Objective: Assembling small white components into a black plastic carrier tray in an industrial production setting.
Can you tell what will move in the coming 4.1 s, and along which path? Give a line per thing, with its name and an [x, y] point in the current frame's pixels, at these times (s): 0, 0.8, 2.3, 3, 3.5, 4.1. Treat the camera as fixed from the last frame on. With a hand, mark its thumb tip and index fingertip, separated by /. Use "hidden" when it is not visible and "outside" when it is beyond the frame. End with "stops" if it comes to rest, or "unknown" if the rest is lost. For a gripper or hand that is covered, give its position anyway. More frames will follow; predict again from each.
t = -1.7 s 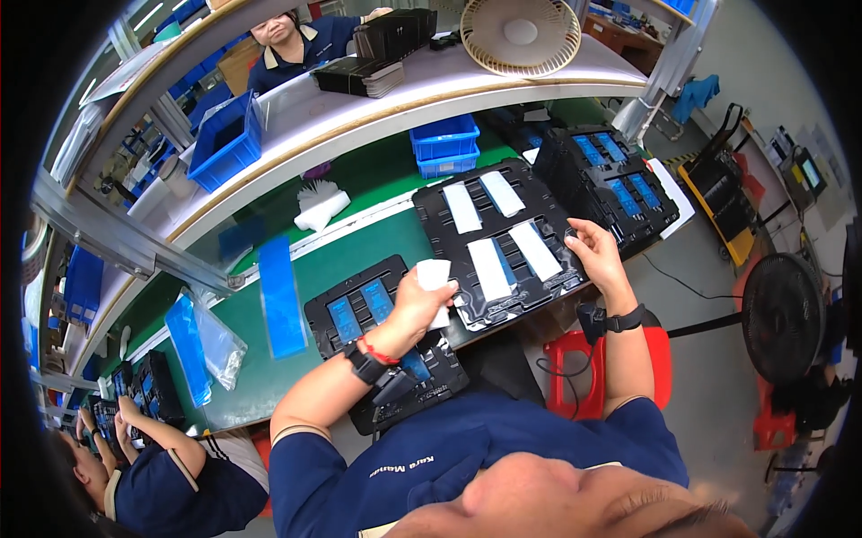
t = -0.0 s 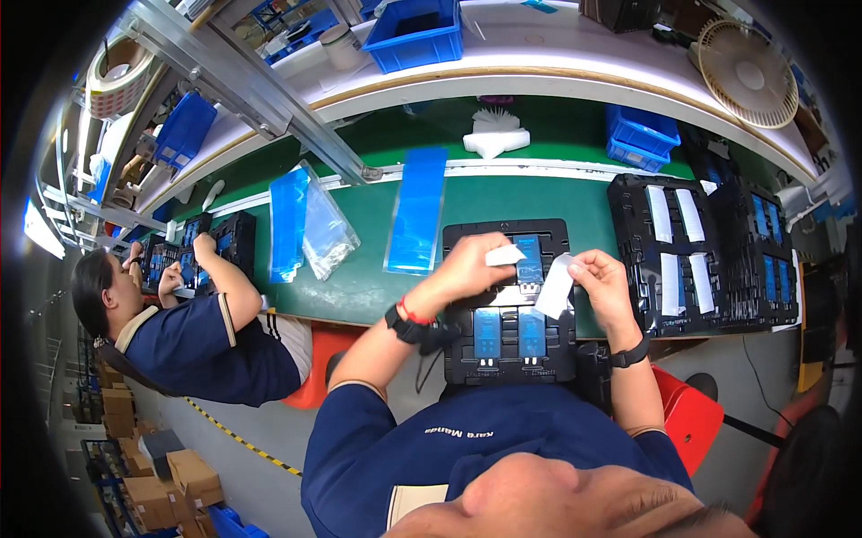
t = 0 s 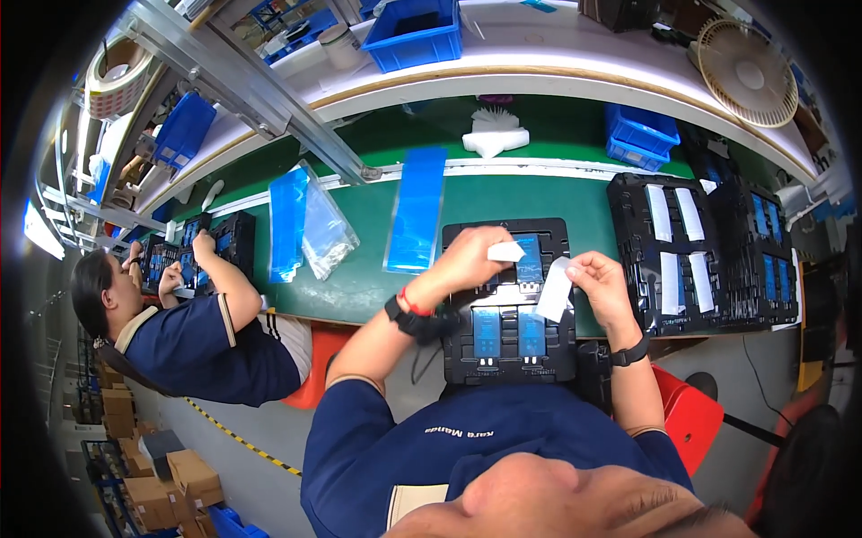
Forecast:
black plastic carrier tray: [509, 301] [509, 301] [501, 304] [491, 304] stops
bunch of white strips: [505, 252] [519, 245] [501, 242] [456, 241] [463, 245] [465, 247]
flat blue battery: [528, 260] [514, 274] [511, 271] stops
white protective strip: [555, 289] [531, 319] hidden hidden [510, 265] hidden
left hand: [511, 265]/[513, 253] [502, 262]/[524, 242] [506, 244]/[518, 238] [472, 245]/[473, 231] [478, 250]/[480, 238] [480, 250]/[480, 240]
right hand: [567, 270]/[567, 268] [538, 301]/[539, 301] [524, 257]/[523, 236] [517, 277]/[524, 259] [519, 273]/[525, 272] [517, 273]/[526, 275]

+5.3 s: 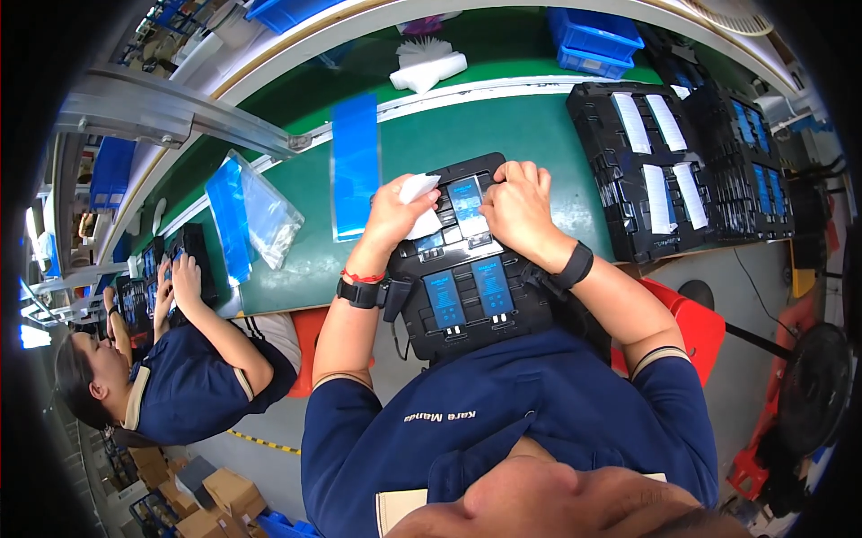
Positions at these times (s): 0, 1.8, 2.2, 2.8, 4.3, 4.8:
bunch of white strips: [420, 196] [410, 198] [392, 207] [395, 203] [424, 213] [389, 199]
left hand: [435, 196]/[433, 184] [428, 199]/[426, 190] [417, 203]/[412, 192] [415, 199]/[412, 190] [453, 219]/[441, 197] [408, 213]/[405, 196]

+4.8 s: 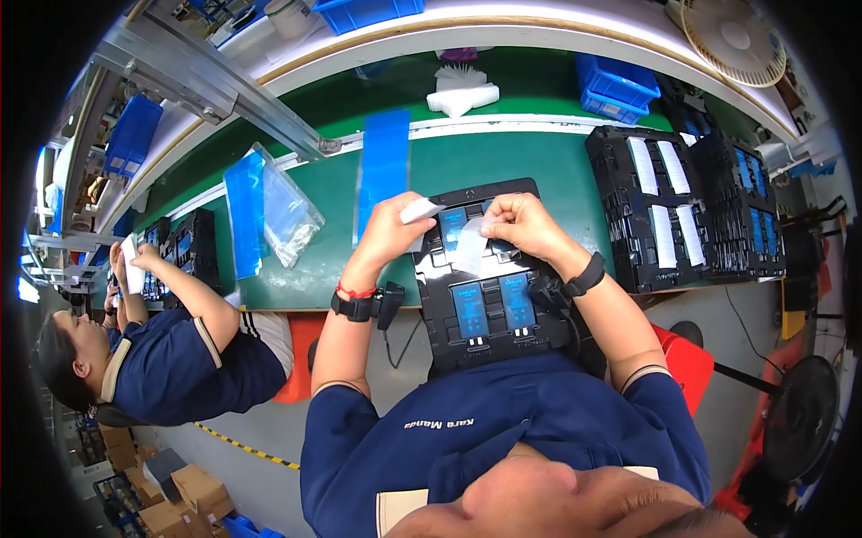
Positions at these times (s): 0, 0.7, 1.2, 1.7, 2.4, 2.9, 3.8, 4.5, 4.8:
bunch of white strips: [420, 210] [445, 207] [399, 189] [434, 204] [437, 206] [434, 211] [515, 283] [493, 268] [506, 287]
flat blue battery: [453, 227] [450, 241] [437, 220] [455, 236] [455, 238] [473, 222] stops
white protective strip: hidden hidden hidden hidden hidden hidden [556, 323] [521, 328] [521, 337]
left hand: [437, 226]/[436, 209] [440, 223]/[454, 211] [419, 204]/[423, 190] [451, 216]/[452, 206] [452, 217]/[454, 208] [457, 216]/[452, 201] [497, 298]/[523, 277] [506, 286]/[513, 271] [513, 297]/[523, 286]
right hand: [482, 232]/[486, 229] [483, 244]/[485, 236] [469, 229]/[473, 220] [467, 222]/[468, 220] [467, 220]/[468, 216] [480, 225]/[485, 207] [558, 300]/[558, 296] [520, 294]/[527, 289] [523, 293]/[527, 288]

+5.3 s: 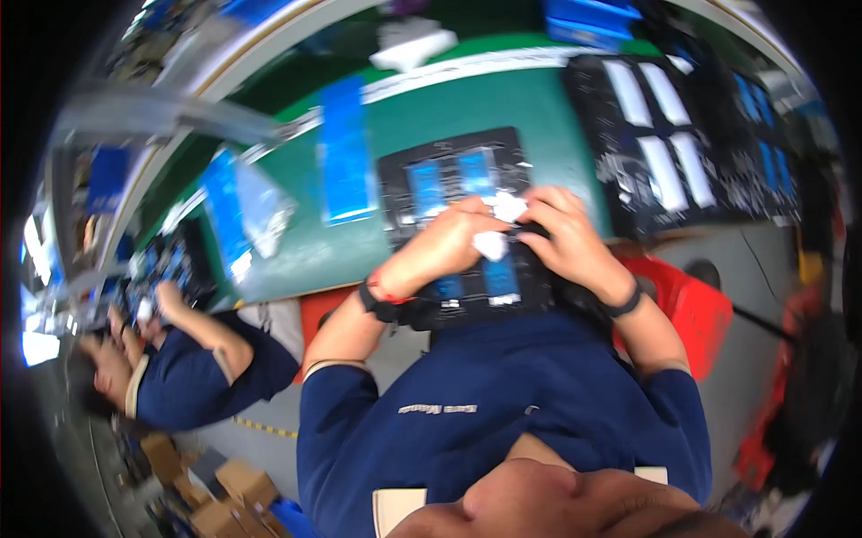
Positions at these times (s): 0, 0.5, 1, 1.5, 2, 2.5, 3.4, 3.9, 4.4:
black plastic carrier tray: [462, 226] [462, 226] [462, 226] [462, 226] [462, 226] [462, 226] [462, 226] [462, 226] [492, 206]
bunch of white strips: [490, 245] [442, 241] [462, 235] [466, 258] [448, 240] [457, 234] [441, 231] [460, 234] [449, 246]
flat blue battery: [448, 286] [448, 286] [448, 286] [448, 286] [448, 286] [469, 263] [464, 263] [473, 262] [476, 255]
white protective strip: hidden hidden hidden [508, 258] [503, 266] [501, 274] [483, 279] [481, 288] hidden
left hand: [492, 240]/[511, 228] [461, 240]/[460, 228] [485, 233]/[478, 221] [490, 273]/[484, 258] [445, 256]/[481, 222] [452, 240]/[464, 228] [456, 246]/[457, 233] [463, 242]/[472, 233] [450, 246]/[462, 232]
right hand: [529, 241]/[528, 223] [536, 280]/[531, 266] [534, 258]/[532, 232] [532, 248]/[541, 246] [516, 249]/[521, 247] [511, 256]/[517, 255] [473, 236]/[474, 232] [484, 227]/[478, 218] [539, 282]/[531, 261]

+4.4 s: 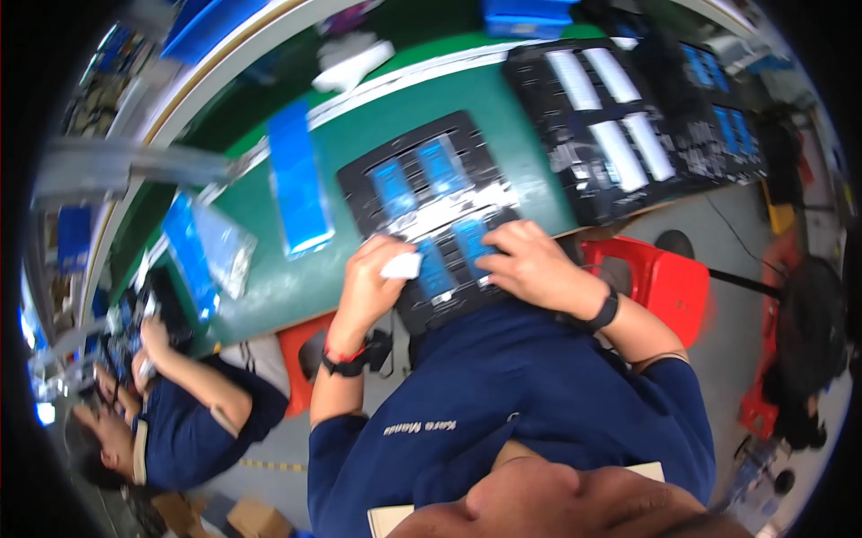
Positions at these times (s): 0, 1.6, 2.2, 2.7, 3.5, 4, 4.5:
bunch of white strips: [401, 266] [389, 222] [377, 227] [384, 222] [357, 245] [364, 243] [390, 249]
left hand: [402, 266]/[411, 250] [416, 218]/[406, 203] [394, 221]/[384, 196] [406, 221]/[394, 198] [373, 239]/[363, 217] [385, 239]/[370, 216] [410, 245]/[401, 223]
right hand: [498, 283]/[486, 265] [447, 144]/[450, 145] [459, 189]/[461, 184] [455, 208]/[452, 187] [411, 200]/[414, 201] [411, 223]/[410, 205] [475, 208]/[484, 203]

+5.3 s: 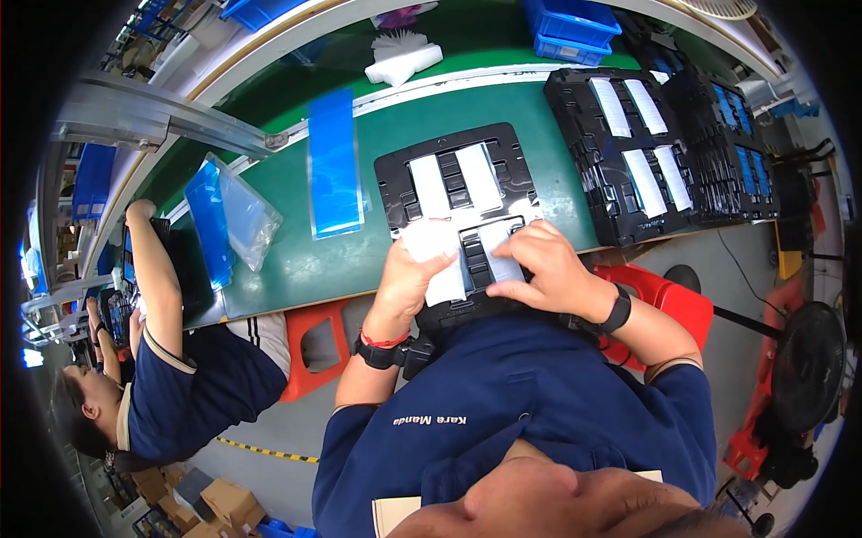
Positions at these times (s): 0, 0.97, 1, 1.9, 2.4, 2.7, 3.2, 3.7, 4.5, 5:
black plastic carrier tray: [465, 218] [465, 218] [465, 218] [461, 222] [461, 221] [461, 209] [570, 157] [630, 143] [638, 142] [640, 140]
bunch of white strips: [434, 247] [362, 276] [363, 279] [397, 307] [393, 306] [379, 308] [471, 241] [574, 200] [554, 210] [532, 216]
flat blue battery: hidden hidden hidden hidden hidden hidden [622, 210] [673, 186] hidden hidden
flat blue battery: hidden hidden hidden hidden hidden hidden [561, 204] [629, 179] [642, 178] [640, 168]
white protective strip: [478, 176] [478, 176] [478, 176] [464, 179] [473, 178] [486, 162] [607, 117] [650, 113] [649, 106] [649, 106]
white protective strip: [430, 186] [430, 186] [430, 186] [427, 189] [425, 188] [419, 174] [532, 110] [602, 106] [609, 106] [610, 106]
white protective strip: [502, 254] [495, 235] [495, 235] [499, 259] [499, 256] [501, 249] [604, 201] [659, 181] [669, 176] [671, 168]
white protective strip: hidden [445, 261] [445, 261] [451, 267] [448, 266] [442, 259] [534, 197] [611, 174] [623, 174] [624, 172]
left hand: [453, 252]/[444, 225] [369, 266]/[367, 257] [373, 270]/[371, 261] [415, 304]/[412, 299] [417, 306]/[412, 301] [406, 306]/[399, 301] [503, 248]/[496, 238] [598, 214]/[593, 207] [578, 229]/[573, 219] [558, 230]/[549, 220]
right hand: [496, 296]/[502, 261] [466, 289]/[473, 288] [467, 290]/[473, 289] [532, 266]/[540, 252] [542, 271]/[550, 237] [550, 269]/[555, 224] [646, 229]/[650, 192] [691, 200]/[695, 188] [695, 201]/[703, 195] [629, 196]/[645, 189]

